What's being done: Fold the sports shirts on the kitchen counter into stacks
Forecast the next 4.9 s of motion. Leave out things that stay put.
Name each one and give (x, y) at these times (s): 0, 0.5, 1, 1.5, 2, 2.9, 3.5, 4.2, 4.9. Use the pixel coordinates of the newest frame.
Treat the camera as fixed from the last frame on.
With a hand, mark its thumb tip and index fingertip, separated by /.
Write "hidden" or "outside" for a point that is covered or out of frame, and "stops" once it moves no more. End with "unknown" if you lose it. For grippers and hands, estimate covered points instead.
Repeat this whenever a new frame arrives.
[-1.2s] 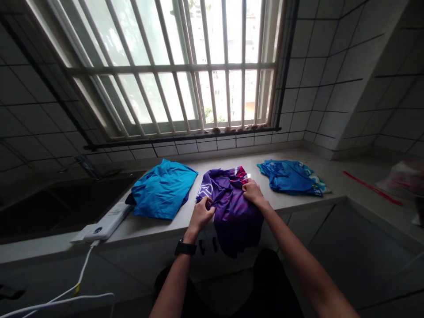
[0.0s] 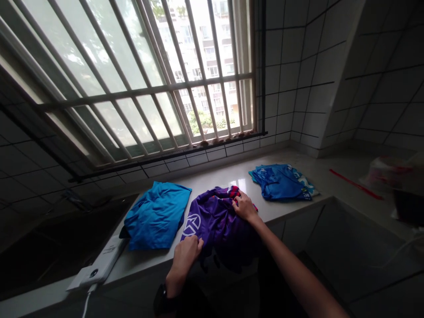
left hand: (199, 239)/(197, 248) (199, 239)/(198, 248) (198, 233)/(197, 245) (204, 208)/(205, 211) unknown
right hand: (233, 201)/(233, 202) (233, 202)/(234, 203) (234, 203)/(233, 204) (234, 204)/(234, 205) (234, 203)/(234, 204) (234, 204)/(233, 204) (233, 205)/(230, 205) (236, 204)/(231, 201) (230, 177)/(238, 186)

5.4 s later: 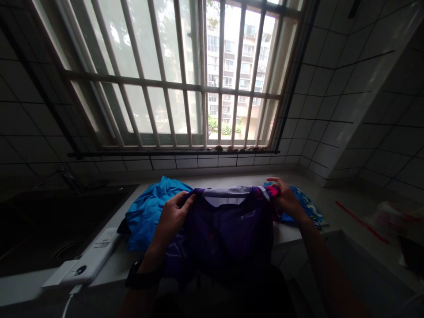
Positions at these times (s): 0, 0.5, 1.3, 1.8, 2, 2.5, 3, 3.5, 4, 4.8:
purple sports shirt: (227, 231) (212, 253) (221, 226) (224, 230) stops
left hand: (197, 195)/(193, 202) (212, 200)/(209, 204) (198, 192)/(194, 186) (205, 218)/(204, 211) (211, 219)/(212, 210) (211, 218)/(210, 209) (211, 218)/(210, 210) (211, 218)/(211, 210) (211, 218)/(211, 209) (195, 214)/(193, 209)

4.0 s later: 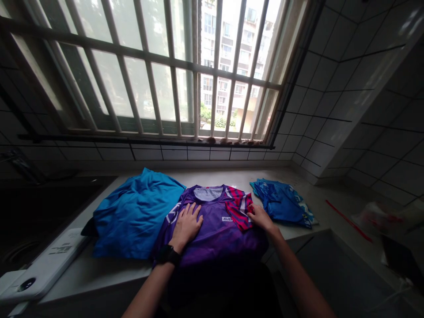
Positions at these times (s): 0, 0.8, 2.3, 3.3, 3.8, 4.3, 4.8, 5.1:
purple sports shirt: (213, 231) (214, 230) (212, 233) (214, 232) (214, 231) (215, 230) (213, 223) (217, 224)
left hand: (200, 215)/(200, 206) (181, 212)/(180, 205) (159, 219)/(162, 218) (183, 219)/(180, 211) (175, 199)/(169, 200) (181, 206)/(182, 197) (178, 179)/(183, 178) (178, 181)/(176, 179)
right hand: (250, 210)/(248, 209) (237, 206)/(234, 201) (237, 207)/(233, 201) (237, 207)/(233, 201) (246, 195)/(241, 194) (235, 199)/(238, 188) (238, 180)/(234, 176) (236, 187)/(235, 185)

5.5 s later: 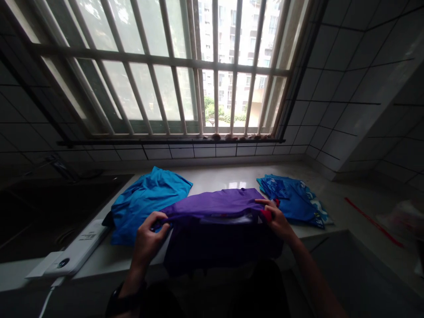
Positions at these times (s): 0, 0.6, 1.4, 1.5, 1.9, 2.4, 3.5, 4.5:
purple sports shirt: (220, 221) (221, 230) (219, 223) (219, 223) (220, 222) (218, 224) (219, 229) (220, 222)
left hand: (168, 220)/(166, 221) (168, 236)/(172, 240) (208, 242)/(203, 236) (210, 240)/(209, 232) (197, 246)/(201, 232) (181, 259)/(200, 254) (201, 216)/(200, 221) (198, 218)/(196, 215)
right hand: (257, 214)/(261, 219) (269, 234)/(266, 233) (240, 188)/(234, 186) unknown

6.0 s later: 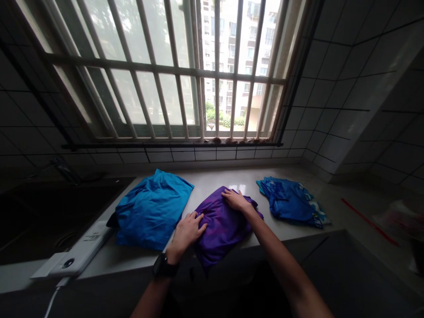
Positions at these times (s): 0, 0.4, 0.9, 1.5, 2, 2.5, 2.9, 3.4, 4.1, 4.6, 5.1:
purple sports shirt: (223, 223) (221, 225) (220, 227) (222, 236) (157, 178) (155, 196) (155, 201) (151, 202) (147, 205) stops
left hand: (205, 224)/(204, 217) (194, 261)/(204, 242) (189, 253)/(201, 245) (193, 259)/(208, 251) (119, 206)/(136, 190) (142, 207)/(142, 199) (148, 207)/(146, 205) (153, 204)/(149, 208) (186, 200)/(185, 196) (196, 206)/(200, 205) (196, 207)/(199, 206)
right hand: (225, 199)/(218, 195) (237, 271)/(222, 252) (229, 259)/(222, 260) (224, 209)/(224, 205) (172, 147)/(175, 139) (145, 204)/(143, 197) (147, 203)/(145, 204) (206, 198)/(217, 205) (206, 199)/(215, 212) (215, 194)/(217, 202) (217, 197)/(220, 199)

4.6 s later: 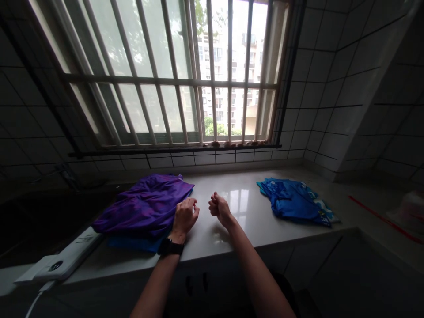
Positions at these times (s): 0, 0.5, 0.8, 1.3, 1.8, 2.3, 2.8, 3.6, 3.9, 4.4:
royal blue sports shirt: (293, 201) (293, 201) (293, 201) (293, 201) (293, 201) (293, 201) (285, 200) (285, 186) (252, 142) (229, 208)
left hand: (194, 207)/(197, 205) (193, 208)/(196, 207) (193, 208)/(196, 207) (193, 209)/(196, 208) (193, 208)/(196, 208) (193, 208)/(196, 207) (194, 208)/(197, 207) (195, 209)/(198, 207) (198, 208)/(200, 206) (206, 211)/(206, 201)
right hand: (212, 191)/(215, 200) (214, 195)/(217, 197) (215, 192)/(217, 197) (215, 193)/(218, 198) (217, 198)/(221, 200) (235, 194)/(241, 195) (275, 185)/(277, 192) (279, 150)/(278, 155) (279, 99)/(270, 107) (227, 194)/(226, 185)

